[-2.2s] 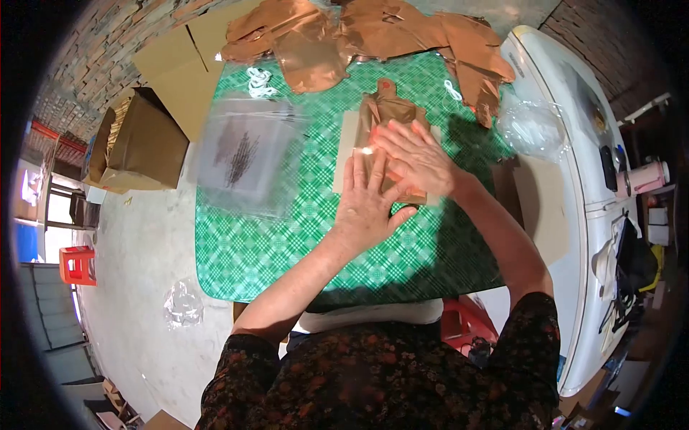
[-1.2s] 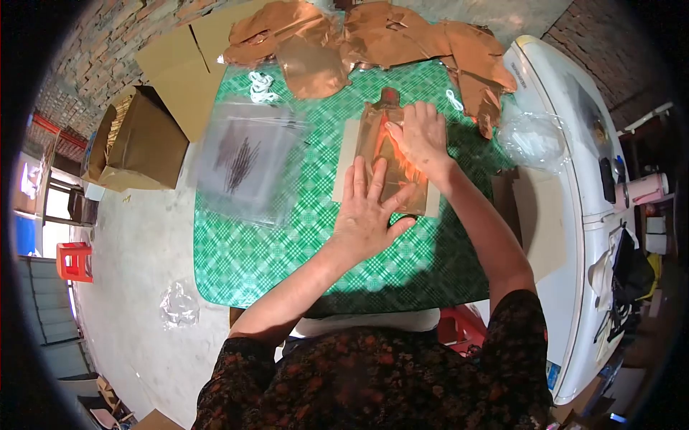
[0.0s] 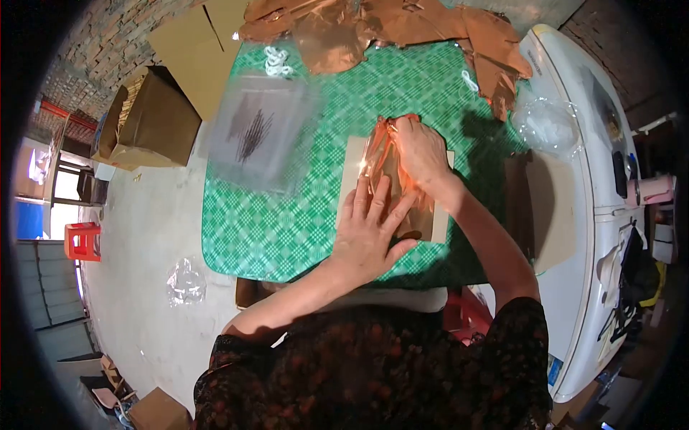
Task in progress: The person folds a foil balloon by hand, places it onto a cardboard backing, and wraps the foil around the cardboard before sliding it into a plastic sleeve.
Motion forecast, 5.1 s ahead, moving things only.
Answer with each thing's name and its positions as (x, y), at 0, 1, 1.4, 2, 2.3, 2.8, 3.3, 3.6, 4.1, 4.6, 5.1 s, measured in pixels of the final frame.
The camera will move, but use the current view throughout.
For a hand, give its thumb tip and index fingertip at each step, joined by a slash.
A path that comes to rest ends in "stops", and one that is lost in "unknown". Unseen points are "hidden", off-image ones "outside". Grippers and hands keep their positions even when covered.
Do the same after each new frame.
copper foil balloon: (396, 181) (395, 212) (396, 210) (394, 213) (395, 212) (387, 206) (388, 205) (388, 204) (389, 205) (389, 210) (388, 175)
cardboard backing card: (395, 190) (395, 190) (395, 190) (395, 190) (395, 190) (395, 190) (395, 190) (395, 190) (395, 190) (395, 190) (388, 177)
left hand: (413, 239)/(410, 188) (388, 203)/(372, 161) (388, 203)/(372, 160) (390, 204)/(382, 163) (393, 209)/(387, 168) (418, 264)/(416, 214) (419, 263)/(414, 215) (419, 263)/(409, 214) (418, 259)/(415, 214) (418, 258)/(417, 213) (368, 236)/(340, 177)
right hand: (398, 136)/(402, 133) (394, 172)/(423, 165) (390, 168)/(406, 165) (397, 161)/(411, 162) (397, 158)/(410, 159) (399, 160)/(410, 162) (409, 156)/(416, 152) (382, 211)/(369, 177) (391, 176)/(405, 155) (389, 166)/(404, 168) (405, 135)/(399, 118)

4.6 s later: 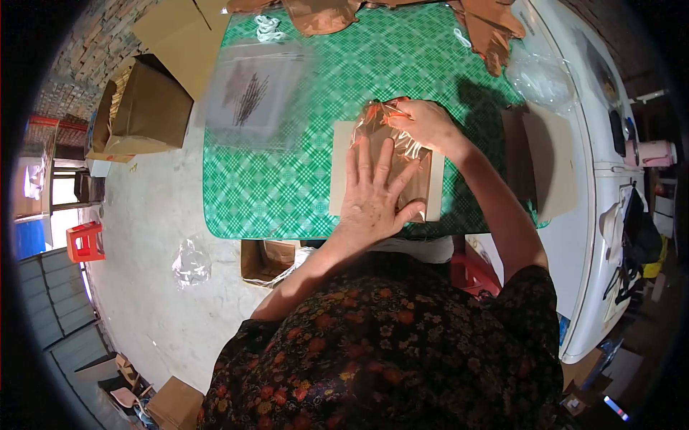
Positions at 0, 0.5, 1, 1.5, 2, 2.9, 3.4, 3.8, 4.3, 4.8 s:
copper foil balloon: (390, 159) (387, 120) (395, 171) (400, 176) (402, 180) stops
cardboard backing card: (386, 171) (387, 124) (393, 163) (390, 171) stops
left hand: (422, 206)/(418, 160) (371, 177)/(340, 122) (324, 140)/(317, 101) (413, 137)/(428, 113) unknown
right hand: (387, 117)/(402, 120) (401, 81)/(395, 66) (413, 222)/(415, 213) (413, 228)/(416, 223) (430, 224)/(428, 210) (442, 173)/(443, 142) (440, 174)/(443, 142) (442, 172)/(442, 141) (424, 177)/(425, 138) (422, 178)/(424, 138)

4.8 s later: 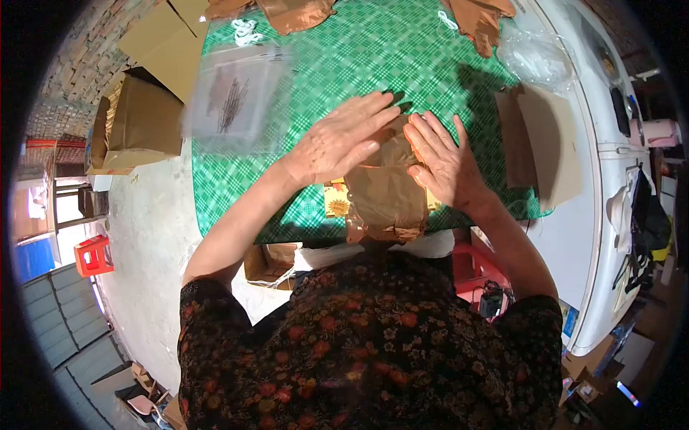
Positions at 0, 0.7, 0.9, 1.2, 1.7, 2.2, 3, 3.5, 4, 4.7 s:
copper foil balloon: (386, 180) (387, 180) (387, 180) (387, 187) (385, 191) (385, 195) (390, 193) (389, 190) (388, 194) (390, 209)
cardboard backing card: (380, 164) (380, 164) (380, 164) (380, 164) (380, 164) (380, 164) (380, 164) (385, 198) (500, 248) (378, 121)
left hand: (378, 147)/(395, 109) (377, 157)/(398, 125) (376, 157)/(397, 126) (377, 157)/(398, 126) (365, 180)/(388, 148) (375, 158)/(391, 117) (392, 164)/(407, 129) (392, 167)/(408, 132) (392, 166)/(407, 130) (298, 146)/(298, 118)
right hand: (413, 170)/(411, 128) (413, 209)/(412, 168) (418, 242)/(417, 214) (401, 160)/(405, 116) (393, 166)/(402, 119) (392, 167)/(400, 121) (426, 241)/(431, 190) (435, 234)/(438, 233) (553, 266)/(561, 250) (432, 86)/(430, 88)

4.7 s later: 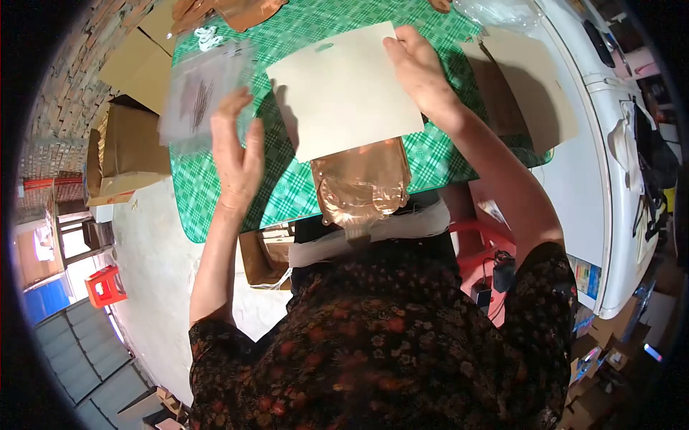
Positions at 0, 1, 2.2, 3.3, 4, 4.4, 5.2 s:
copper foil balloon: (361, 172) (363, 173) (369, 179) (370, 178) (373, 179) (367, 183) (352, 182)
cardboard backing card: (344, 94) (339, 103) (340, 106) (339, 110) (341, 108) (341, 110) (346, 116)
left hand: (254, 122)/(249, 95) (340, 144)/(348, 108) (347, 149)/(352, 117) (354, 151)/(367, 119) (355, 152)/(373, 125) (355, 151)/(375, 127) (330, 138)/(359, 141)
right hand: (382, 40)/(384, 45) (408, 167)/(412, 168) (406, 154)/(413, 165) (405, 164)/(411, 155) (424, 174)/(425, 149) (404, 194)/(387, 169) (393, 183)/(382, 164)

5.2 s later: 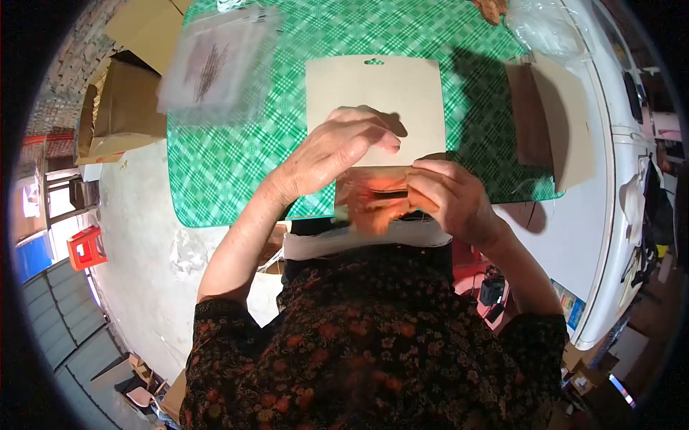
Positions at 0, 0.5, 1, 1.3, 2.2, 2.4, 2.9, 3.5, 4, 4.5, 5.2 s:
copper foil balloon: (379, 193) (383, 199) (389, 191) (386, 149) (385, 131) (386, 133) (386, 131) (385, 132) (380, 131) (381, 129) (374, 129)
left hand: (369, 145)/(391, 147) (378, 149)/(393, 149) (363, 147)/(385, 136) (350, 174)/(346, 128) (354, 134)/(344, 125) (352, 140)/(341, 110) (413, 203)/(413, 145) (403, 188)/(412, 140) (408, 190)/(413, 144) (409, 190)/(412, 145) (411, 193)/(406, 151)
right hand: (416, 198)/(411, 177) (425, 202)/(414, 184) (440, 182)/(426, 164) (432, 165)/(430, 155) (427, 138)/(436, 131) (427, 137)/(434, 130) (429, 135)/(436, 121) (411, 198)/(427, 142) (416, 132)/(412, 105) (403, 123)/(408, 109) (384, 111)/(372, 90)

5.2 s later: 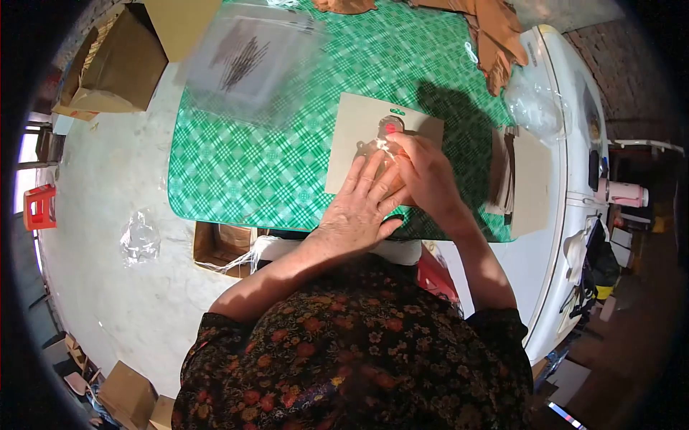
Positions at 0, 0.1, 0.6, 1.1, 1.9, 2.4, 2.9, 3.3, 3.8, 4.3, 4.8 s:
copper foil balloon: (385, 167) (385, 166) (384, 167) (384, 166) (383, 168) (382, 169) (386, 172) (390, 172) (392, 171) stops
left hand: (402, 224)/(404, 189) (402, 225)/(402, 189) (400, 224)/(400, 189) (400, 225)/(405, 190) (398, 225)/(403, 187) (397, 226)/(398, 193) (402, 225)/(409, 188) (396, 215)/(409, 184) (420, 205)/(434, 163) (414, 207)/(419, 160) (412, 202)/(417, 157)
right hand: (400, 155)/(395, 135) (398, 152)/(395, 132) (391, 151)/(388, 129) (391, 154)/(394, 130) (391, 159)/(397, 139) (390, 154)/(390, 153) (401, 140)/(396, 132) (394, 205)/(409, 159) (391, 200)/(400, 158) (437, 132)/(442, 115) (427, 108)/(427, 106)

